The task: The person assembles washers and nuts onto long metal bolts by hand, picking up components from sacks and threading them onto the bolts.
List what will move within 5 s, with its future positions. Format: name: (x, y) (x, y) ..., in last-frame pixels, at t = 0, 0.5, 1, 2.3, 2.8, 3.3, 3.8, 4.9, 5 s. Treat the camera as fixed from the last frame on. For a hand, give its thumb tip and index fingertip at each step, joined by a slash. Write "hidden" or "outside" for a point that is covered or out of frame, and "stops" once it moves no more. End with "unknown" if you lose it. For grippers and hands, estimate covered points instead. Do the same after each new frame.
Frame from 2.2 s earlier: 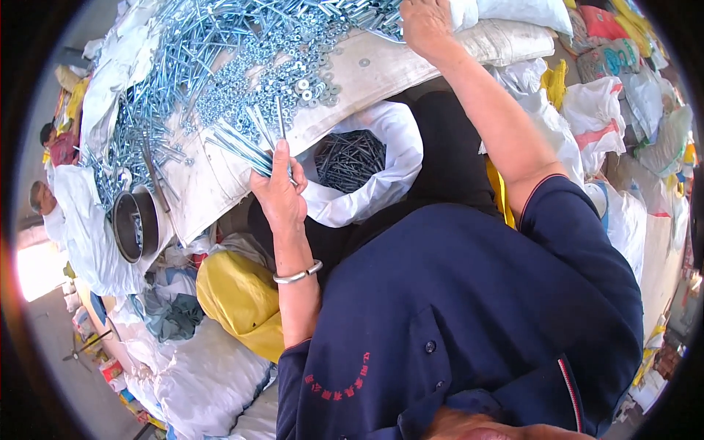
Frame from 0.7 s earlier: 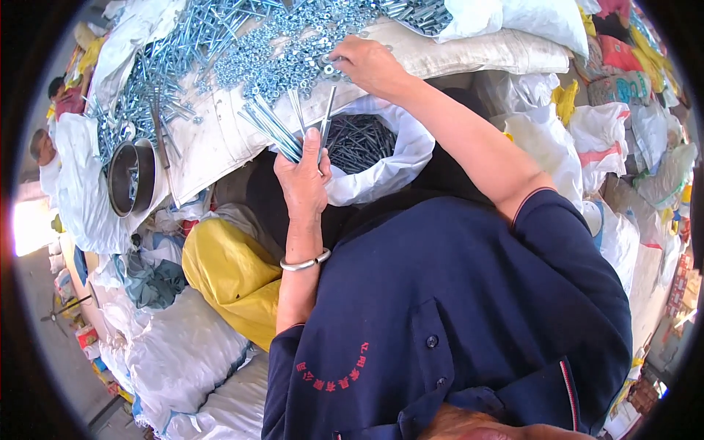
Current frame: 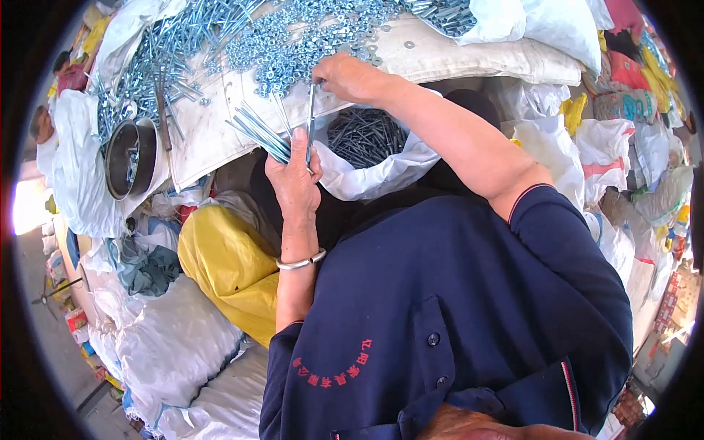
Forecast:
bunch of long silver bolts: (267, 134) (270, 139) (280, 140) (285, 132) (290, 130) (299, 131) (257, 119) (290, 35) (294, 32)
long silver bolt: (311, 118) (313, 122) (322, 122) (327, 118) (335, 115) (338, 120) (335, 52) hidden hidden
short metal sleeve: (310, 129) (312, 134) (320, 134) (325, 128) (333, 127) (338, 133) (335, 60) hidden hidden
small flat washer: hidden (322, 80) (326, 89) (326, 119) (334, 116) (338, 121) hidden hidden hidden
small hex nut: hidden hidden hidden (355, 35) (340, 85) (338, 116) hidden hidden hidden
left hand: (299, 128)/(302, 139) (303, 136)/(303, 146) (317, 138)/(311, 148) (320, 129)/(319, 140) (328, 128)/(325, 135) (327, 129)/(334, 134) (288, 108)/(289, 125) (329, 40)/(320, 43) (332, 38)/(322, 40)
right hand: (325, 87)/(320, 83) (328, 86)/(327, 82) (330, 93)/(322, 86) (355, 48)/(352, 37) (344, 86)/(341, 73) (341, 119)/(335, 116) (336, 49)/(332, 44) (339, 55)/(334, 38) (344, 48)/(339, 30)

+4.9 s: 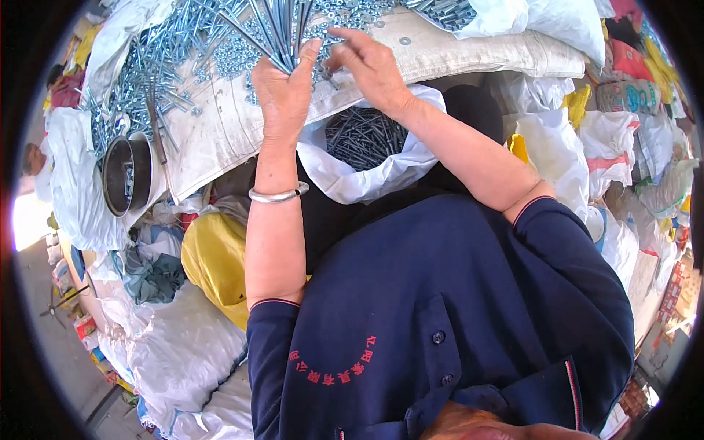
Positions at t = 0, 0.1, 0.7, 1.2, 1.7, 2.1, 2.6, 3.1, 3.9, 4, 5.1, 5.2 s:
bunch of long silver bolts: (277, 38) (281, 35) (289, 33) (289, 32) (290, 35) (289, 34) (288, 70) (313, 93) (312, 120) (312, 120) (274, 142) (273, 143)
long silver bolt: hidden hidden hidden hidden hidden hidden (318, 67) (355, 83) (362, 109) (362, 110) (313, 117) (311, 118)
short metal sleeve: hidden hidden hidden hidden hidden hidden hidden hidden (376, 78) (373, 83) (313, 123) (311, 123)
left hand: (318, 42)/(309, 45) (322, 40)/(312, 41) (331, 40)/(322, 39) (327, 39)/(318, 38) (329, 41)/(319, 41) (330, 39)/(317, 44) (328, 79)/(324, 96) (344, 106)/(334, 119) (359, 131)/(340, 147) (359, 132)/(340, 148) (313, 136)/(308, 151) (311, 137)/(308, 153)
right hand: (330, 56)/(326, 37) (336, 49)/(330, 29) (348, 35)/(335, 23) (348, 36)/(338, 24) (354, 34)/(338, 34) (323, 77)/(333, 70) (371, 58)/(373, 46) (420, 2)/outside (379, 81)/(377, 65) (376, 85)/(375, 69) (330, 64)/(330, 58) (325, 64)/(322, 57)

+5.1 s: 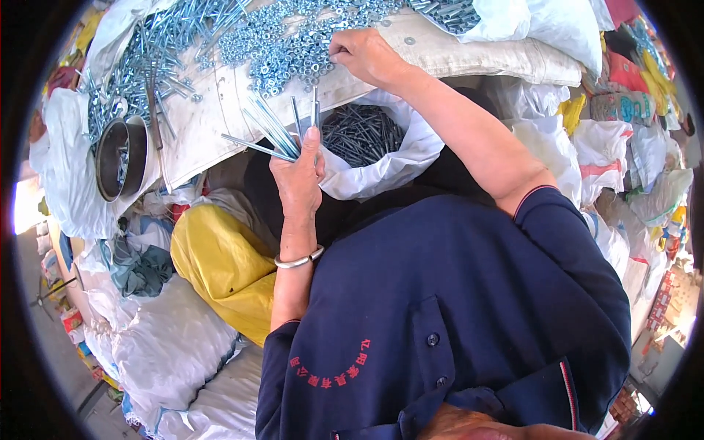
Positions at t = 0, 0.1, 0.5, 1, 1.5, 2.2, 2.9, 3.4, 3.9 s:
bunch of long silver bolts: (275, 132) (274, 133) (277, 132) (277, 133) (280, 134) (280, 137) (290, 132) (290, 129) (284, 129)
long silver bolt: (316, 109) (314, 109) (316, 109) (317, 111) (319, 111) (320, 116) (334, 117) (337, 114) (332, 116)
short metal sleeve: (316, 114) (314, 115) (316, 114) (317, 116) (318, 118) (320, 122) (333, 122) stops
small flat washer: hidden hidden hidden hidden hidden (339, 67) (342, 93) (339, 106) (335, 108)
left hand: (315, 127)/(309, 143) (313, 128)/(308, 144) (315, 128)/(308, 144) (317, 130)/(308, 147) (318, 131)/(312, 146) (320, 135)/(313, 150) (334, 135)/(320, 154) (335, 134)/(319, 156) (329, 132)/(314, 157)
right hand: (335, 59)/(334, 54) (330, 59)/(327, 52) (325, 70)/(324, 66) (329, 70)/(326, 67) (339, 68)/(332, 63) (346, 67)/(339, 64) (350, 99)/(344, 90) (356, 96)/(352, 90) (343, 100)/(340, 92)

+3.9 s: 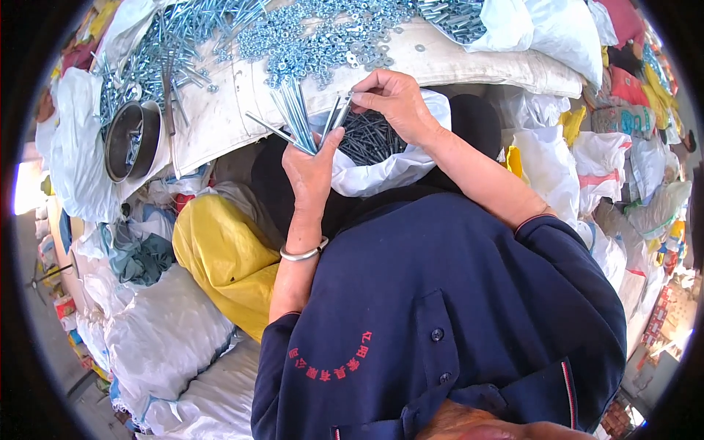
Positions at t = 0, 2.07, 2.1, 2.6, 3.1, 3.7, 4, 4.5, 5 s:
bunch of long silver bolts: (296, 123) (306, 127) (306, 128) (312, 130) (264, 131) (291, 52) (301, 34) (310, 33) (314, 41)
long silver bolt: (342, 113) (352, 124) (352, 125) (350, 134) (345, 92) hidden hidden hidden hidden
short metal sleeve: (341, 118) (350, 129) (350, 130) (349, 141) (341, 102) hidden hidden hidden hidden
left hand: (339, 129)/(323, 151) (341, 134)/(337, 147) (341, 134)/(338, 146) (340, 136)/(339, 147) (285, 121)/(301, 136) (326, 53)/(326, 50) (332, 44)/(319, 49) (339, 45)/(326, 40) (339, 48)/(324, 46)
right hand: (354, 99)/(351, 91) (361, 107)/(360, 103) (361, 107)/(361, 104) (356, 114)/(355, 105) (350, 81)/(346, 85) (326, 70)/(332, 65) (331, 75)/(339, 64) (360, 43)/(346, 34) (365, 49)/(352, 31)

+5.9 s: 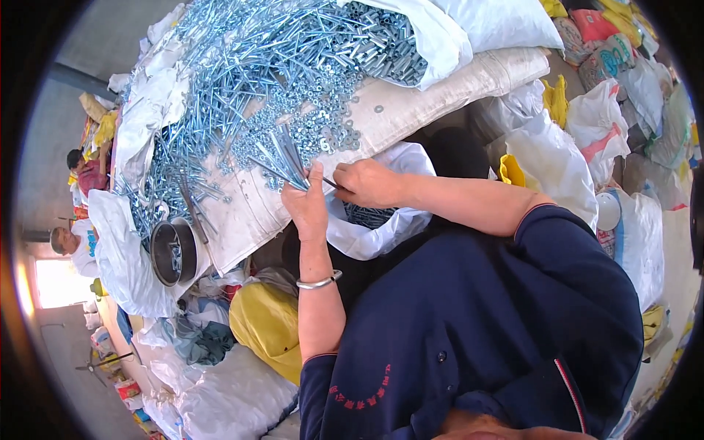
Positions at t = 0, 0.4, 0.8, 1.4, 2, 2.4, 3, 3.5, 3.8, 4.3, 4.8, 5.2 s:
bunch of long silver bolts: (287, 163) (299, 167) (311, 174) (314, 188) (298, 201) (293, 209) (292, 213) (294, 212) (295, 213) (298, 211) stops
long silver bolt: hidden (308, 152) (340, 156) (350, 166) (327, 177) (318, 187) (319, 189) (321, 189) (321, 190) (325, 189) stops
short metal sleeve: hidden hidden hidden (354, 130) (328, 186) (320, 193) (320, 196) (322, 197) (323, 198) (326, 195) stops
left hand: (317, 165)/(311, 177) (327, 170)/(326, 181) (336, 176)/(337, 189) (345, 193)/(340, 207) (322, 201)/(325, 208) (314, 208)/(320, 213) (315, 211)/(320, 216) (317, 211)/(322, 218) (318, 212)/(322, 219) (320, 210)/(324, 217) stops
right hand: (338, 198)/(346, 185) (392, 66)/(390, 65) (392, 64)/(386, 56) (357, 125)/(353, 116) (340, 140)/(336, 136) (343, 135)/(337, 135) (342, 135)/(335, 136) (337, 148)/(333, 143) (340, 148)/(334, 144) (334, 149)/(324, 145) (338, 144)/(335, 143) (338, 149)/(335, 146)

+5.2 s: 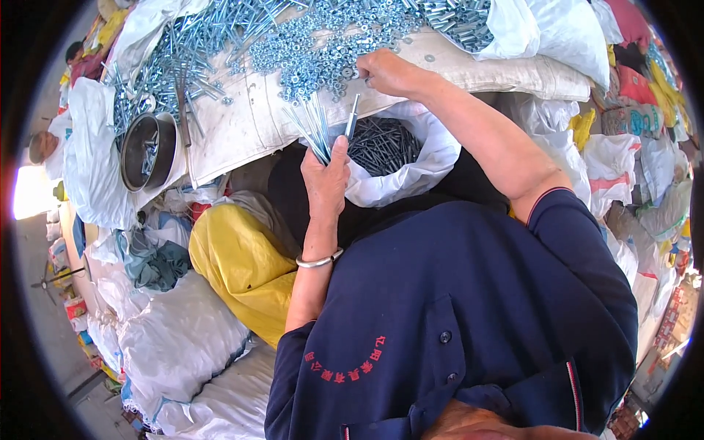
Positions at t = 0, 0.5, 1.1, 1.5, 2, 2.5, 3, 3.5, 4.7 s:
bunch of long silver bolts: (316, 131) (318, 132) (316, 132) (316, 133) (314, 132) (312, 132) (308, 123) (308, 47) (323, 39)
small flat washer: hidden (363, 75) (361, 98) (352, 110) (350, 111) (347, 110) hidden hidden hidden
small hex nut: hidden hidden hidden hidden hidden (349, 90) (351, 109) hidden hidden
left hand: (341, 136)/(339, 148) (345, 138)/(342, 150) (343, 138)/(333, 150) (344, 137)/(338, 150) (341, 137)/(336, 149) (339, 136)/(337, 144) (329, 128)/(334, 138) (341, 60)/(334, 63) (360, 52)/(344, 55)
right hand: (369, 82)/(367, 79) (373, 82)/(367, 78) (369, 99)/(362, 89) (369, 66)/(361, 64) (353, 74)/(353, 73) (352, 94)/(346, 88) (349, 112)/(344, 116) (343, 87)/(342, 78) (381, 42)/(356, 40)

